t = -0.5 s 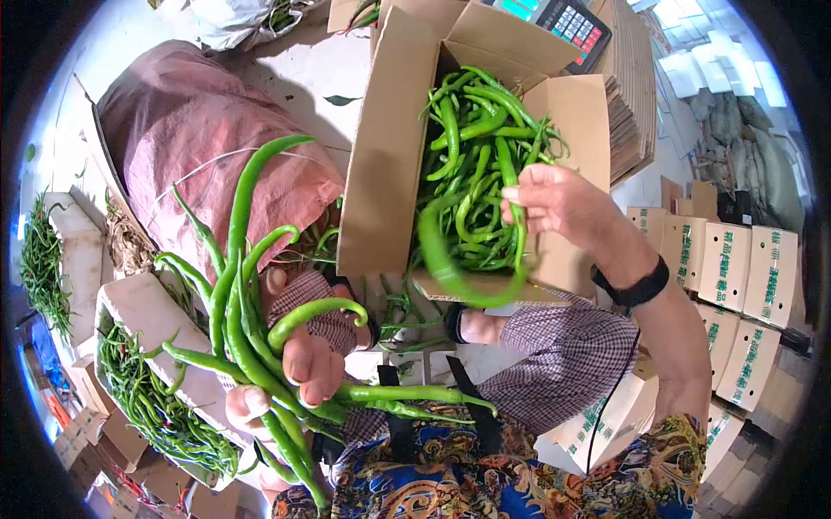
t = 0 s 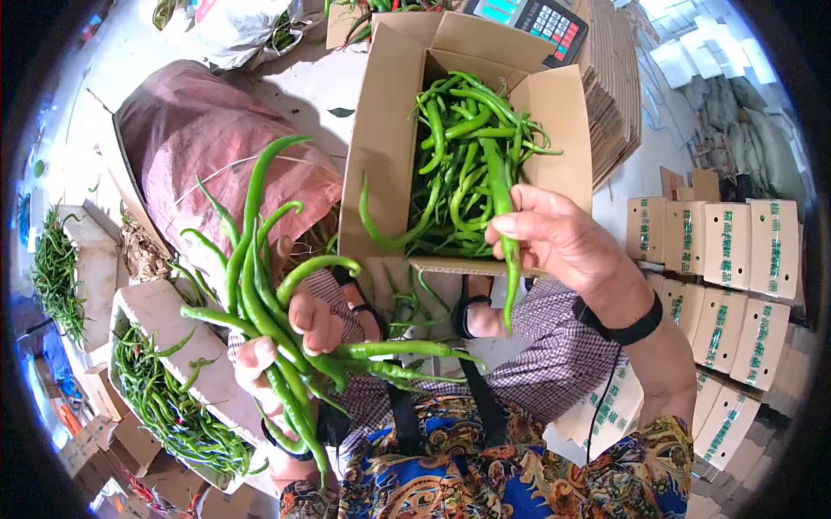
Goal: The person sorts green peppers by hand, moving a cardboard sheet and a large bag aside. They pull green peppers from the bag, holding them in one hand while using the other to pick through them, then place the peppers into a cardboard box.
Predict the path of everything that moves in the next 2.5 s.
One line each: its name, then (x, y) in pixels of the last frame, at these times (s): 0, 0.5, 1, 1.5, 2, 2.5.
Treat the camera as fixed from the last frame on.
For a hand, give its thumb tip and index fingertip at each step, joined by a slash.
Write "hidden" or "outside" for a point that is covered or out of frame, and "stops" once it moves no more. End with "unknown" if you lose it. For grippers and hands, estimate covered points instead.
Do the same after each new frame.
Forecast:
bunch of green peppers: (275, 331) (276, 356) (243, 298) (268, 309) (272, 293) (265, 306)
long green pepper: (504, 218) (501, 288) hidden hidden hidden hidden
curved green pepper: (391, 243) (391, 243) (391, 243) (391, 243) (391, 243) (427, 185)
left hand: (266, 350)/(295, 285) (266, 363)/(301, 320) (281, 367)/(299, 329) (265, 347)/(307, 295) (266, 341)/(300, 295) (254, 350)/(295, 316)
right hand: (501, 225)/(497, 224) (542, 380)/(531, 370) outside/(236, 515) (501, 121)/(479, 98) (457, 195)/(442, 187) (490, 219)/(480, 197)

